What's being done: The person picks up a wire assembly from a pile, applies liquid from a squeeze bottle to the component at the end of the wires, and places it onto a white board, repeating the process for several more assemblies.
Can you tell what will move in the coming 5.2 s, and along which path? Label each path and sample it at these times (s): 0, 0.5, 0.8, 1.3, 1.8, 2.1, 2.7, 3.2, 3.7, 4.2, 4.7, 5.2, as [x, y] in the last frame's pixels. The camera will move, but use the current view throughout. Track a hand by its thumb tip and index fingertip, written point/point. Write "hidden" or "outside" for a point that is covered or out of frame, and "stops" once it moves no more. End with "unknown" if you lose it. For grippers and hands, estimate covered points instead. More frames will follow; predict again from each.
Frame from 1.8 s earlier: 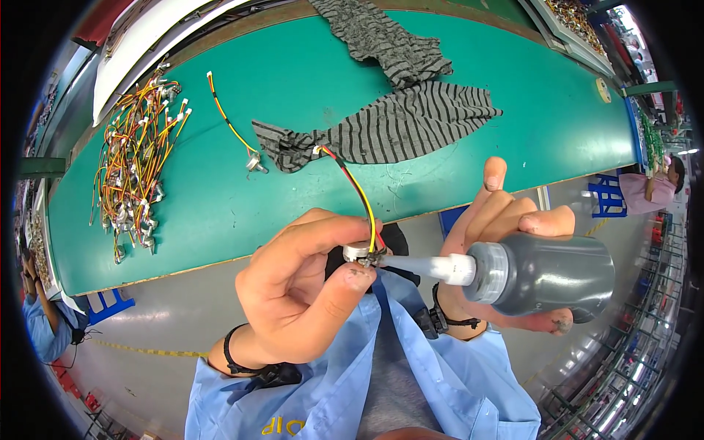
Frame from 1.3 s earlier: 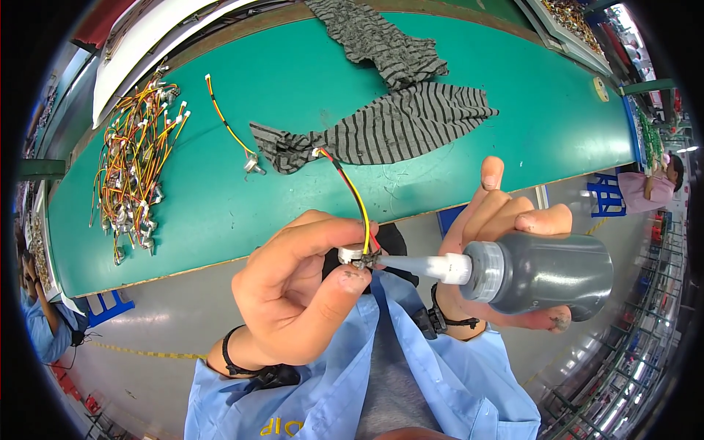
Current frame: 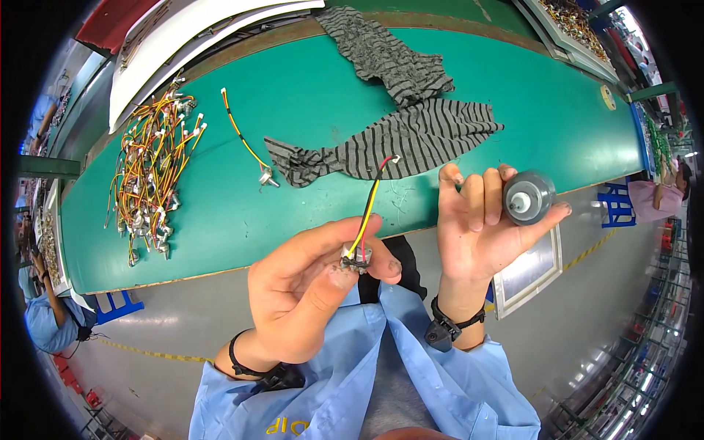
dark squeeze bottle with nozzle: [528, 198] [511, 214] [538, 197] [524, 169] [527, 168] [527, 168] [530, 177] [473, 154] [490, 151] [412, 170] [408, 130] [476, 152]
wire assembly with metal potentiometer: [368, 209] [381, 203] [235, 105] [147, 34] [146, 47] [146, 47] [117, 59] hidden hidden hidden hidden hidden
wire assembly with metal potentiometer: [239, 136] [239, 136] [239, 136] [239, 136] [239, 136] [239, 136] [239, 136] [250, 124] [283, 112] [411, 104] [338, 89] [288, 75]
left hand: [345, 271]/[370, 212] [353, 272]/[379, 212] [214, 196]/[233, 142] [111, 58]/[119, 44] [119, 79]/[123, 71] [121, 81]/[123, 76] [124, 106]/[126, 96] [243, 187]/[239, 176] [225, 167]/[212, 159] [309, 190]/[308, 174] [311, 205]/[302, 184] [279, 196]/[282, 179]
right hand: [569, 210]/[514, 171] [563, 241]/[493, 191] [579, 213]/[523, 181] [566, 182]/[509, 148] [567, 184]/[511, 149] [567, 184]/[510, 149] [570, 198]/[511, 155] [517, 175]/[477, 138] [517, 152]/[478, 137] [429, 175]/[382, 143] [445, 125]/[377, 116] [502, 153]/[451, 131]

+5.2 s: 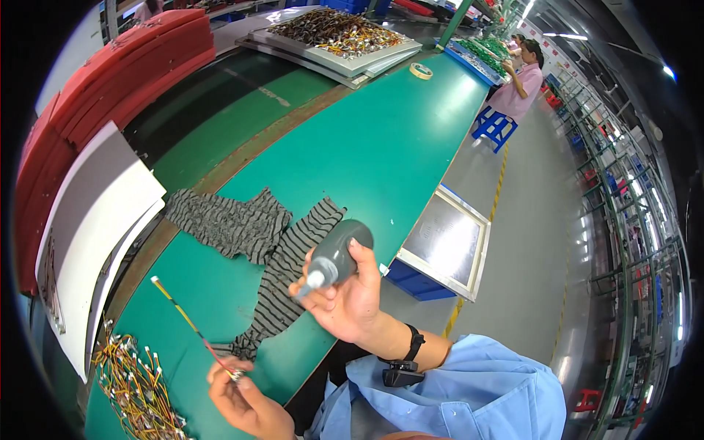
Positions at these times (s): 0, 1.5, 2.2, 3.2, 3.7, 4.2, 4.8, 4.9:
dark squeeze bottle with nozzle: [338, 255] [322, 347] [311, 371] outside [307, 407] [291, 366] [287, 372] [276, 372]
wire assembly with metal potentiometer: [196, 330] [202, 341] [142, 391] [173, 425] [160, 409] [145, 367] hidden hidden
gray cloth with wide black stripes: [284, 280] [262, 353] [248, 414] hidden hidden outside outside outside
left hand: [244, 377]/[237, 365] [220, 385]/[214, 369] [217, 437]/[195, 432] outside outside [196, 416]/[187, 406] outside outside
right hand: [357, 236]/[311, 257] [334, 371]/[290, 330] [325, 389]/[277, 364] outside/[293, 435] [329, 423]/[261, 398] [301, 368]/[250, 365] [302, 380]/[241, 367] [288, 377]/[231, 375]

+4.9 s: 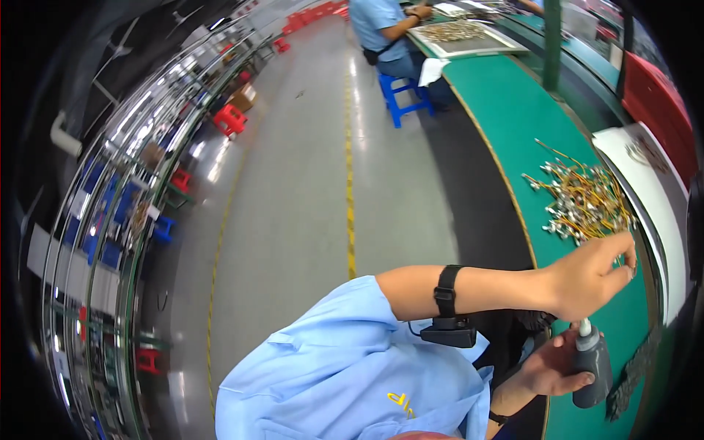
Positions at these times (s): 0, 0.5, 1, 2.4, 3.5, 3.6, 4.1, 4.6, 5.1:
dark squeeze bottle with nozzle: [591, 367] [600, 322] [594, 350] [599, 317] outside outside outside outside outside
wire assembly with metal potentiometer: hidden hidden hidden hidden hidden hidden hidden [659, 366] [605, 414]
gray cloth with wide black stripes: [537, 321] [522, 298] hidden [527, 321] [531, 439] [536, 425] [618, 378] [613, 359] [613, 359]
left hand: [625, 276]/[623, 271] [609, 249]/[607, 247] [609, 239]/[602, 227] [600, 313]/[597, 319] unknown
right hand: [592, 379]/[600, 328] [606, 340]/[589, 292] [590, 354]/[600, 309] [614, 326]/[594, 305] outside outside outside outside outside

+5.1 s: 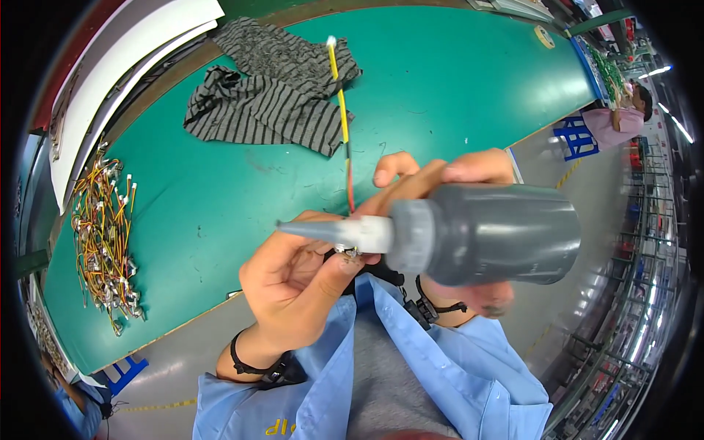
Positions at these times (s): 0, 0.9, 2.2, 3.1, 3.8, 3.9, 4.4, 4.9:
dark squeeze bottle with nozzle: [479, 234] [513, 268] [516, 276] [513, 273] [513, 271] [515, 271] [515, 272] [524, 203]
wire assembly with metal potentiometer: [347, 148] [333, 178] [334, 182] [352, 189] [356, 194] [359, 194] [359, 194] [360, 188]
left hand: [341, 255]/[339, 224] [350, 289]/[340, 250] [364, 299]/[351, 265] [365, 301]/[354, 258] [354, 300]/[355, 257] [354, 301]/[357, 257] [354, 301]/[352, 260] [314, 315]/[326, 276]
right hand: [509, 325]/[445, 157] [512, 346]/[516, 223] [522, 340]/[513, 232] [528, 331]/[510, 231] [525, 287]/[505, 233] [526, 287]/[508, 234] [523, 327]/[510, 234] [558, 238]/[509, 180]

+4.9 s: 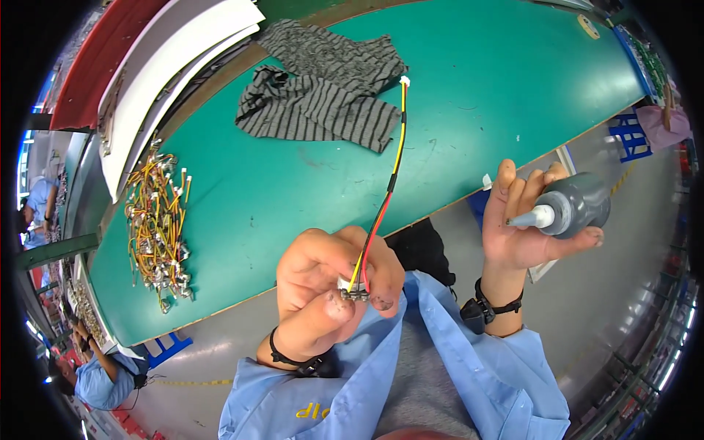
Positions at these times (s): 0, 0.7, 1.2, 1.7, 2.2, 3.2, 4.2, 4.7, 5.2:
dark squeeze bottle with nozzle: [570, 206] [527, 153] [510, 110] [509, 113] [490, 108] [494, 117] [415, 137] [420, 119] [428, 188]
wire assembly with metal potentiometer: [391, 187] [88, 211] [109, 132] [108, 143] [108, 143] [108, 143] [108, 143] hidden hidden
wire assembly with metal potentiometer: hidden hidden hidden hidden hidden [153, 318] [338, 120] [246, 153] [282, 157]
left hand: [340, 308]/[355, 271] [127, 249]/[118, 221] [102, 168]/[102, 156] [106, 174]/[105, 168] [148, 262]/[142, 256] [185, 322]/[168, 325] [354, 221]/[351, 200] [298, 220]/[280, 195] [309, 227]/[288, 202]
right hand: [604, 246]/[555, 180] [571, 169]/[502, 126] [546, 119]/[482, 84] [542, 117]/[477, 85] [543, 110]/[457, 102] [542, 111]/[466, 108] [502, 124]/[383, 122] [495, 100]/[379, 96] [487, 256]/[400, 153]

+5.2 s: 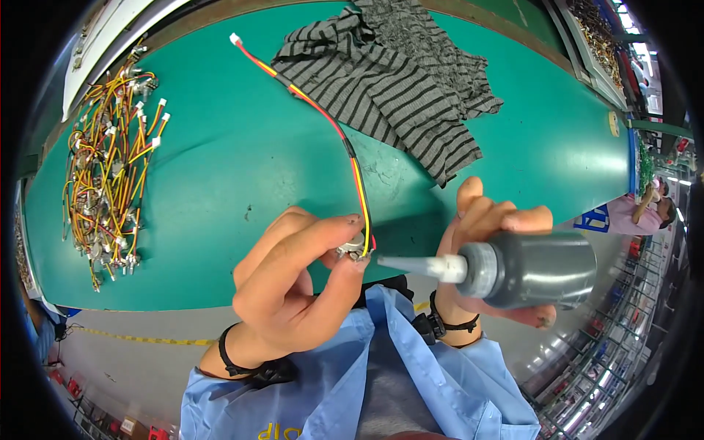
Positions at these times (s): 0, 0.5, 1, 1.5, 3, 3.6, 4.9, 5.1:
dark squeeze bottle with nozzle: [524, 271] [517, 291] [513, 291] [512, 291] [510, 287] [520, 284] [510, 292] [510, 292]
wire assembly with metal potentiometer: [348, 145] [348, 149] [345, 154] [346, 157] [338, 166] [342, 167] stops
left hand: [349, 251]/[349, 219] [355, 257]/[356, 224] [358, 259]/[356, 228] [357, 263]/[357, 226] [343, 266]/[336, 226] stops
right hand: [546, 340]/[513, 225] [527, 364]/[514, 244] [525, 361]/[514, 244] [524, 366]/[511, 246] [529, 293]/[504, 248] [536, 334]/[520, 243] [502, 342]/[508, 248] [510, 356]/[509, 253]

